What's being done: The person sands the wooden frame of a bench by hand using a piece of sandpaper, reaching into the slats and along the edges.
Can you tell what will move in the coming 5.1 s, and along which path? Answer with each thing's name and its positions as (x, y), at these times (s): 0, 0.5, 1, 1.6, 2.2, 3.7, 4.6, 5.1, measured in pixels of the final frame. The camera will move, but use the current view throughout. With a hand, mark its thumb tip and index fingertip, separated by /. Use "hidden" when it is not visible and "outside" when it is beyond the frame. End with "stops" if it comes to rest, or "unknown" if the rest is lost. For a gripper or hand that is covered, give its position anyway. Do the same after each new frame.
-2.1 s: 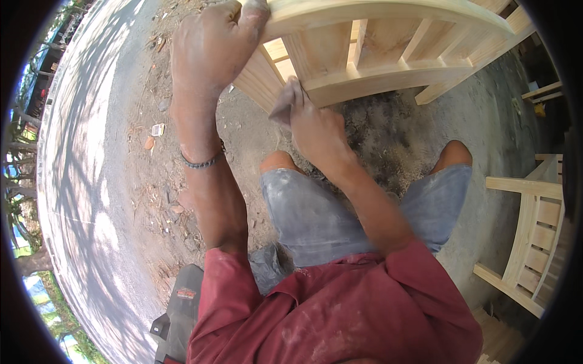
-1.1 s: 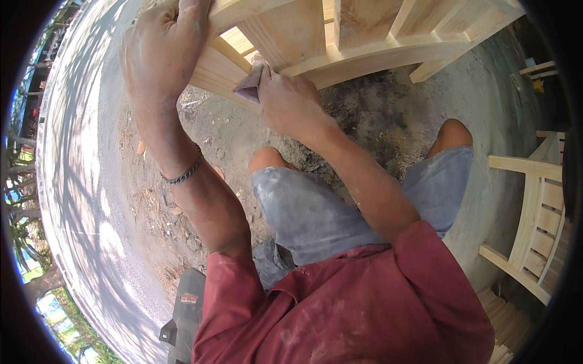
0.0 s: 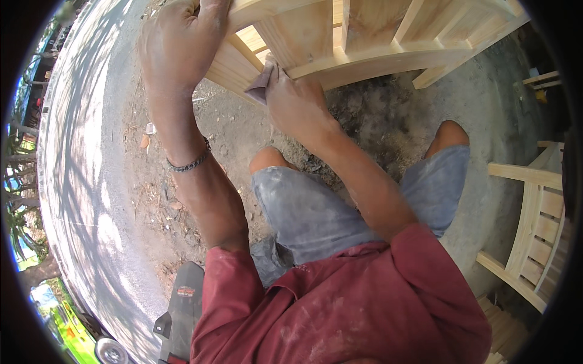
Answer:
folded piece of sandpaper: (260, 86) (267, 88) (266, 85) (269, 100) (381, 174) (367, 176) (368, 169) (369, 177)
left hand: outside/(201, 18) outside/(215, 16) outside/(215, 15) outside/(214, 18) (307, 114)/(282, 91) (307, 81)/(252, 61) (315, 120)/(295, 99) (492, 65)/(481, 24)
right hand: (283, 104)/(279, 72) (286, 93)/(282, 64) (286, 95)/(278, 55) (294, 103)/(285, 66) (385, 185)/(384, 175) (371, 182)/(371, 172) (373, 174)/(374, 168) (368, 171)/(370, 167)

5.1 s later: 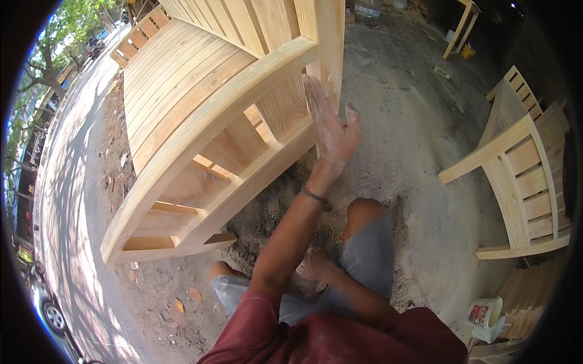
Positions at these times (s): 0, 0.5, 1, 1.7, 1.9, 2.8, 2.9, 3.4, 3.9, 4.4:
folded piece of sandpaper: (302, 268) (297, 268) (292, 268) (285, 263) (286, 263) (287, 261) (289, 262) (284, 261) stops
left hand: (348, 112)/(311, 81) (353, 78)/(306, 67) (347, 114)/(324, 36) (327, 36)/(300, 47) outside/(295, 6) outside outside outside outside (314, 42)/(299, 42)
right hand: (298, 265)/(301, 259) (300, 267)/(299, 255) (294, 270)/(293, 259) (290, 267)/(288, 256) (289, 267)/(288, 257) (291, 268)/(293, 257) (292, 267)/(293, 256) (287, 266)/(289, 256) stops

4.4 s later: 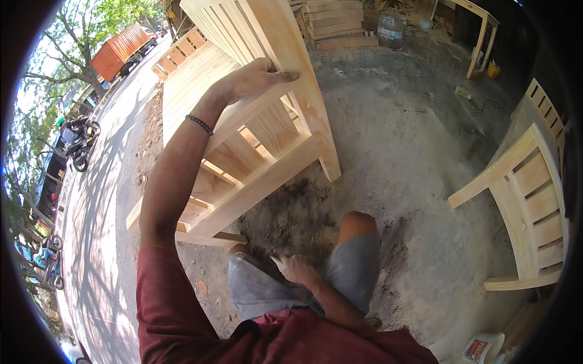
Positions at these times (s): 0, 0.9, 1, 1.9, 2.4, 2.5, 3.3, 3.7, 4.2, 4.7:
folded piece of sandpaper: (278, 264) (275, 300) (280, 304) (486, 138) (448, 66) (430, 40) outside (388, 6) (376, 10) (392, 10)
left hand: (292, 76)/(287, 75) (308, 106)/(302, 97) (305, 90)/(300, 89) (161, 7)/(204, 21) (214, 94)/(236, 125) (223, 64)/(247, 95) (288, 199)/(298, 201) (267, 201)/(275, 196) (237, 33)/(243, 51) (260, 111)/(267, 125)
right hand: (281, 268)/(285, 261) (281, 305)/(283, 298) (286, 307)/(288, 299) (484, 127)/(483, 137) (441, 59)/(445, 70) (429, 35)/(432, 44) outside/(350, 2) (387, 3)/(389, 9) (375, 8)/(375, 14) (392, 8)/(394, 15)

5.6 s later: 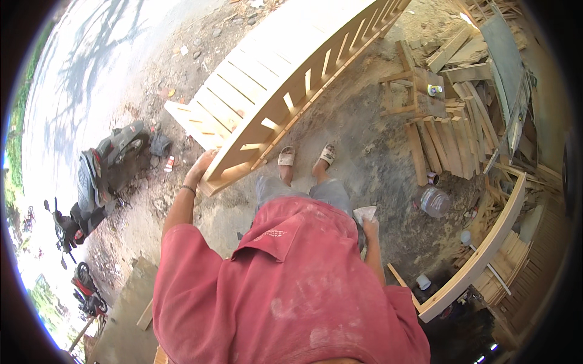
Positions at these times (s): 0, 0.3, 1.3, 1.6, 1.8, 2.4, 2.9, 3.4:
folded piece of sandpaper: (365, 215) (360, 215) (407, 150) (422, 108) (433, 81) (449, 9) outside outside
left hand: (220, 153)/(224, 153) (246, 105)/(252, 112) (337, 13)/(329, 28) outside/(370, 3) outside outside outside outside
right hand: (363, 217)/(364, 214) (357, 216)/(357, 214) (408, 148)/(407, 153) (423, 107)/(422, 112) (434, 82)/(434, 85) (449, 8)/(448, 9) outside outside

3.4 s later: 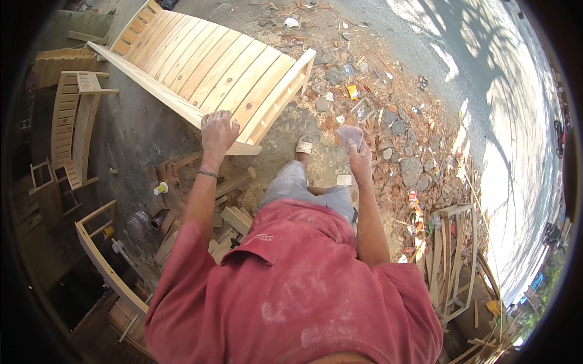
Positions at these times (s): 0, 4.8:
folded piece of sandpaper: (351, 137) (302, 69)
right hand: (351, 140)/(349, 134) (301, 70)/(296, 69)

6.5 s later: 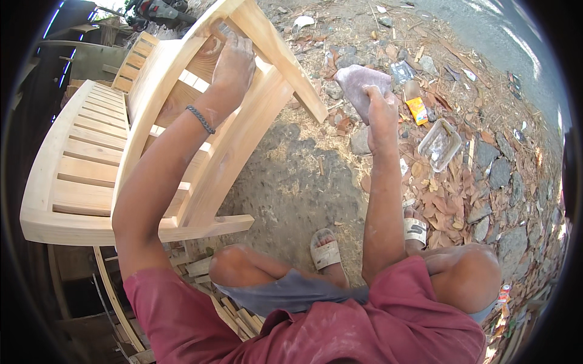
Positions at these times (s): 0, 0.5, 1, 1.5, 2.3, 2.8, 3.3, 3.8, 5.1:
folded piece of sandpaper: (363, 88) (360, 85) (257, 104) (211, 88) (217, 90) (216, 88) (213, 88) (219, 84) (211, 87)
left hand: (243, 64)/(241, 49) (242, 67)/(243, 60) (191, 87)/(191, 66) (130, 172)/(123, 184) (130, 169)/(118, 179) (127, 170)/(116, 181) (124, 170)/(116, 176) (127, 173)/(119, 183) (120, 177)/(118, 183)
right hand: (365, 88)/(366, 86) (365, 82)/(362, 80) (259, 109)/(253, 95) (213, 97)/(199, 81) (216, 102)/(211, 89) (223, 98)/(210, 77) (219, 96)/(203, 79) (222, 95)/(208, 80) (207, 97)/(201, 86)

